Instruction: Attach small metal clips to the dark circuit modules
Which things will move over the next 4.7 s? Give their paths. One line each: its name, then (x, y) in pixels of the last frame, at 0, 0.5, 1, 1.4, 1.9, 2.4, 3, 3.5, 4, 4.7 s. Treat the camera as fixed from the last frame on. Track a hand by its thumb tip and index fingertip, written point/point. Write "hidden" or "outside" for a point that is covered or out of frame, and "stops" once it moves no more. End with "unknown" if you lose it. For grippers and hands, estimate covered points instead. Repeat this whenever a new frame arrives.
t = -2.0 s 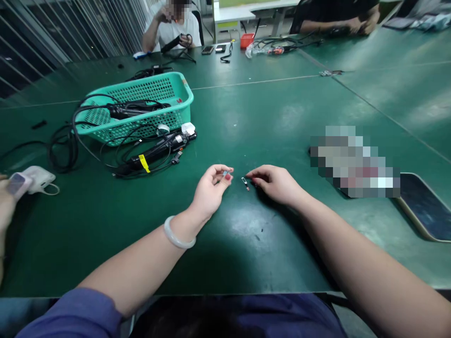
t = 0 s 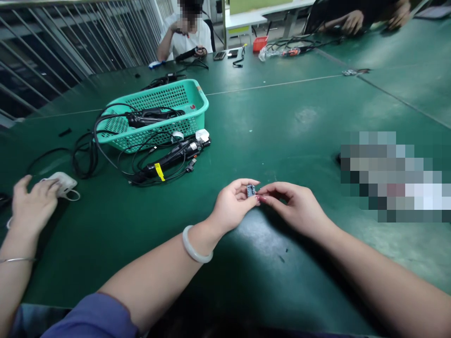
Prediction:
small metal clip: (257, 194) (258, 193) (260, 192) (260, 190) (261, 193) (272, 198) (272, 198) (272, 198) (272, 198) hidden
left hand: (261, 199)/(257, 185) (263, 198)/(258, 184) (265, 198)/(258, 185) (265, 195)/(258, 183) (262, 198)/(259, 183) (255, 191)/(255, 182) (251, 189)/(249, 180) (254, 194)/(252, 179) (258, 191)/(251, 181) (262, 197)/(256, 186)
right hand: (261, 197)/(257, 196) (263, 199)/(259, 199) (265, 198)/(260, 200) (266, 197)/(259, 199) (268, 195)/(261, 193) (277, 190)/(273, 189) (264, 192)/(262, 197) (266, 189)/(262, 190) (271, 187)/(264, 186) (274, 198)/(272, 203)

